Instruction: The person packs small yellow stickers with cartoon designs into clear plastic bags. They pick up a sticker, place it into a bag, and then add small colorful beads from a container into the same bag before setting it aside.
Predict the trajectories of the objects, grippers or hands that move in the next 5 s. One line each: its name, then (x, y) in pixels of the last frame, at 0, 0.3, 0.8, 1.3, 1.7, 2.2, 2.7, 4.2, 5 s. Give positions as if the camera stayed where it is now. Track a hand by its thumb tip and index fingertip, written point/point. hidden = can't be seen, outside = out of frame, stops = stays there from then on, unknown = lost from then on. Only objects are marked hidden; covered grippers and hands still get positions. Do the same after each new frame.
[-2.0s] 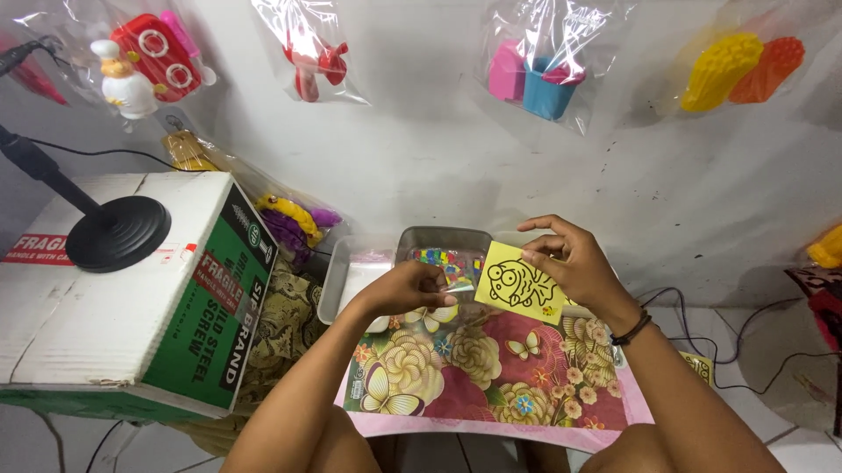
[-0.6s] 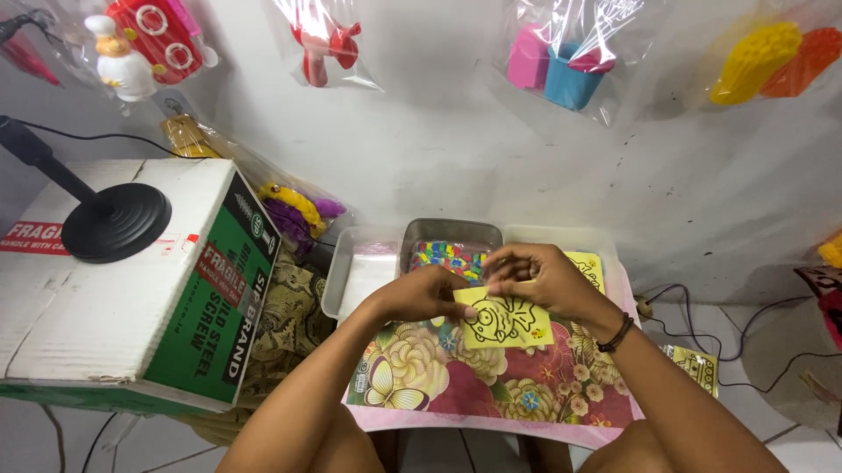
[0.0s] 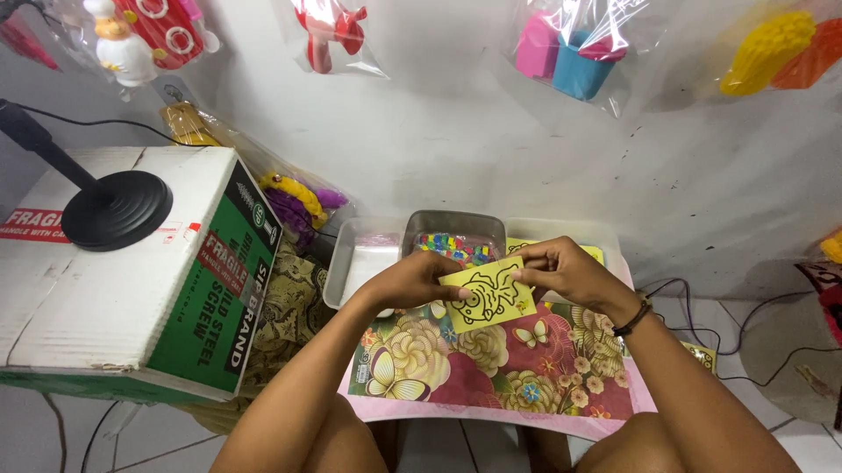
yellow fish sticker card: (487, 294) (473, 312) (478, 293) (476, 298) (468, 304) (463, 308) (450, 291) (427, 281) (426, 285)
small clear plastic bag: (484, 292) (480, 302) (502, 282) (503, 286) (495, 292) (485, 298) (467, 283) (442, 272) (440, 274)
left hand: (461, 297)/(462, 296) (471, 302)/(467, 303) (461, 291)/(458, 284) (459, 290)/(460, 279) (451, 291)/(450, 280) (451, 303)/(457, 288) (439, 287)/(438, 277) (419, 279)/(421, 258) (420, 283)/(416, 275)
right hand: (519, 276)/(504, 262) (496, 289)/(490, 280) (506, 275)/(519, 273) (511, 297)/(510, 290) (505, 282)/(501, 279) (496, 286)/(496, 283) (522, 246)/(513, 266) (530, 279)/(525, 279) (501, 313)/(496, 314)

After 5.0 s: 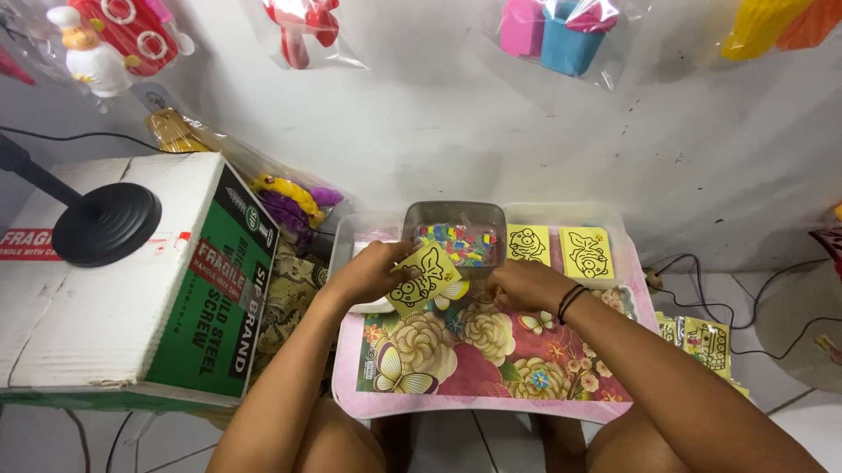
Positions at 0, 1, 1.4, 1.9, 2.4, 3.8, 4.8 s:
yellow fish sticker card: (421, 277) (439, 287) (450, 296) (459, 283) (460, 279) (459, 253) (470, 268)
small clear plastic bag: (435, 265) (455, 275) (465, 281) (470, 268) (472, 268) (466, 236) (470, 253)
left hand: (415, 276)/(411, 268) (429, 289)/(431, 273) (441, 281)/(449, 270) (451, 291)/(455, 250) (455, 292)/(458, 261) (463, 268)/(454, 231) (459, 260)/(457, 233)
right hand: (501, 301)/(496, 302) (526, 234)/(519, 231) (509, 258)/(501, 255) (498, 261)/(489, 251) (498, 264)/(492, 258) (498, 245)/(510, 180) (497, 243)/(505, 189)

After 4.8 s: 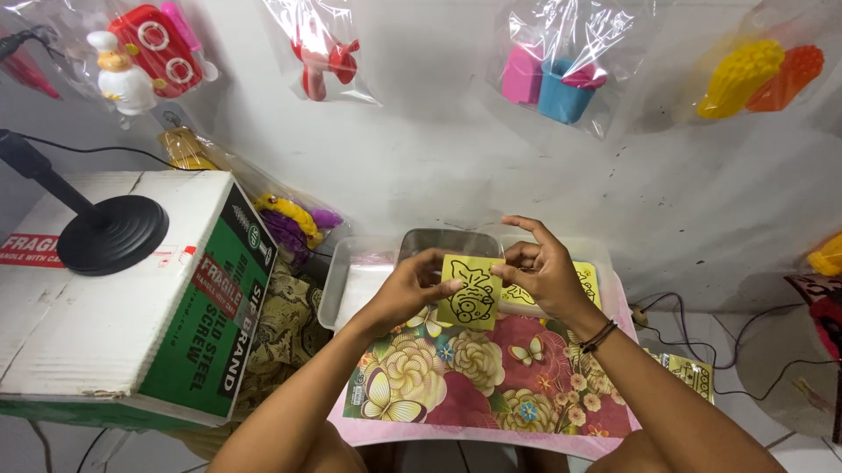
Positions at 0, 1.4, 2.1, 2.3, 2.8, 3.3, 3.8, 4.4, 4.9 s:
yellow fish sticker card: (470, 292) (401, 284) (407, 290) (413, 289) (433, 283) (421, 286) (401, 288) (390, 294) (395, 293)
small clear plastic bag: (471, 277) (412, 269) (419, 275) (425, 274) (442, 271) (433, 273) (411, 276) (399, 283) (405, 282)
left hand: (460, 284)/(458, 258) (396, 274)/(394, 270) (404, 279)/(403, 275) (410, 279)/(409, 276) (427, 276)/(421, 274) (423, 284)/(419, 272) (405, 284)/(396, 259) (394, 284)/(383, 276) (396, 281)/(391, 271)
right hand: (496, 269)/(506, 217) (504, 326)/(490, 321) (497, 336)/(487, 329) (495, 334)/(487, 329) (490, 321)/(492, 320) (499, 279)/(494, 271) (460, 274)/(464, 281) (444, 270)/(450, 269) (451, 272)/(450, 271)

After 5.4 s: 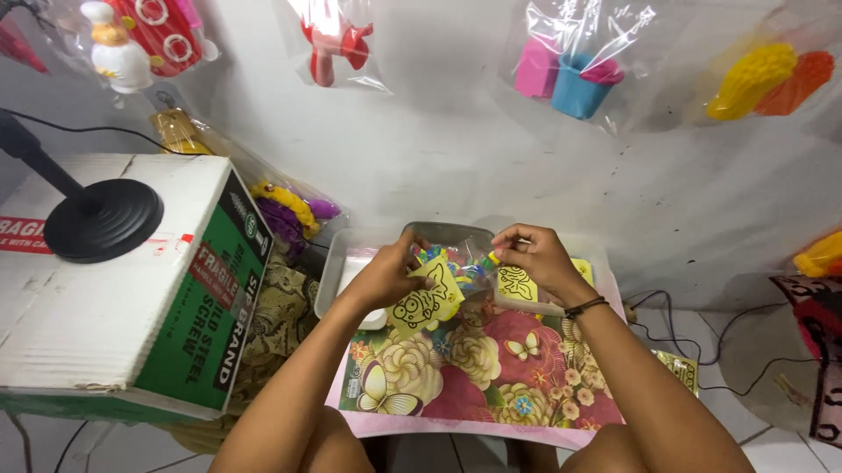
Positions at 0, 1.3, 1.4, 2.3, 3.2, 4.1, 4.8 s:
yellow fish sticker card: (425, 297) (453, 303) (451, 301) (455, 302) (474, 299) (457, 250) (465, 256)
small clear plastic bag: (434, 285) (462, 295) (460, 293) (466, 292) (490, 294) (459, 235) (466, 240)
strip of colorful beads: (485, 263) (527, 255) (528, 259) (481, 279) (476, 292) (445, 262) (458, 271)
left hand: (430, 286)/(424, 251) (457, 283)/(462, 258) (454, 284)/(458, 259) (459, 281)/(460, 261) (462, 293)/(461, 277) (447, 265)/(443, 252) (459, 274)/(459, 244)
right hand: (496, 255)/(493, 241) (538, 242)/(538, 233) (541, 244)/(540, 233) (498, 267)/(505, 254) (489, 296)/(498, 285) (514, 246)/(496, 247) (490, 269)/(495, 271)

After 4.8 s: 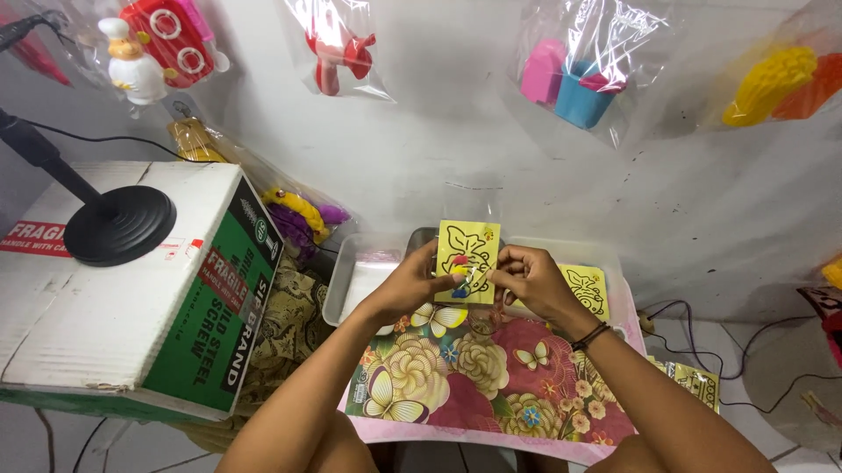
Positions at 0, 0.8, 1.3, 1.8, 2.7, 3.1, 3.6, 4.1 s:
yellow fish sticker card: (467, 261) (474, 269) (478, 289) (479, 298) (477, 285) (477, 275) stops
small clear plastic bag: (468, 246) (476, 253) (478, 278) (479, 283) (477, 270) (477, 265) (476, 270) (478, 275)
strip of colorful beads: (460, 276) (469, 284) (472, 303) (474, 312) (472, 298) (473, 284) stops
left hand: (461, 279)/(462, 250) (465, 284)/(466, 261) (457, 259)/(458, 262) (460, 258)/(454, 262) (452, 249)/(443, 241) (453, 252)/(452, 237) (446, 246)/(451, 234) (444, 246)/(440, 252)
right hand: (492, 274)/(497, 276) (489, 266)/(503, 277) (507, 253)/(502, 249) (503, 262)/(501, 248) (504, 261)/(503, 242) (504, 254)/(500, 237) (506, 252)/(505, 233) (506, 254)/(505, 251)

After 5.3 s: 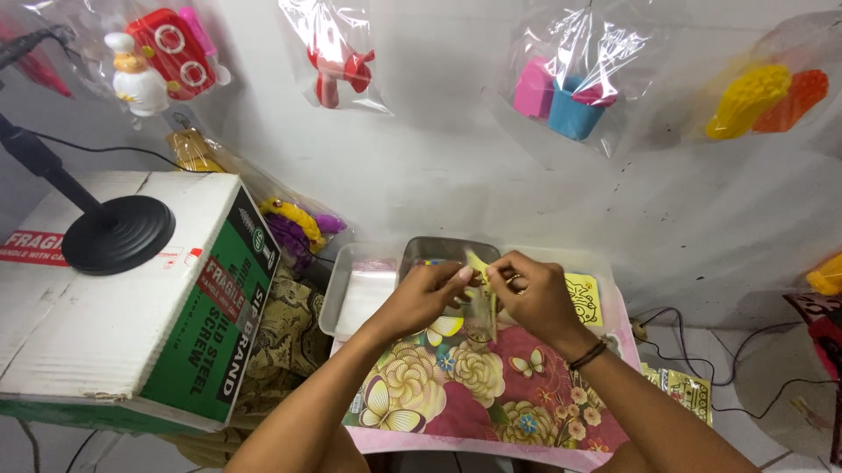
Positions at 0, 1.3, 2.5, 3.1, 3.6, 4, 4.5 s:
yellow fish sticker card: (482, 292) (486, 290) (552, 296) (776, 406) (711, 458) (639, 445) (639, 432)
small clear plastic bag: (482, 292) (486, 290) (551, 295) (772, 405) (707, 457) (639, 445) (639, 432)
strip of colorful beads: hidden (478, 304) (550, 314) (777, 425) (710, 470) hidden hidden
left hand: (470, 271)/(476, 280) (458, 260)/(459, 244) (498, 272)/(491, 275) (452, 242)/(447, 241) (416, 249)/(410, 245) (411, 254)/(403, 251) (414, 269)/(418, 260)
right hand: (493, 273)/(490, 271) (507, 269)/(495, 264) (579, 274)/(569, 268) (813, 395)/(828, 398) (742, 459)/(735, 454) (661, 450)/(658, 449) (651, 440)/(658, 435)

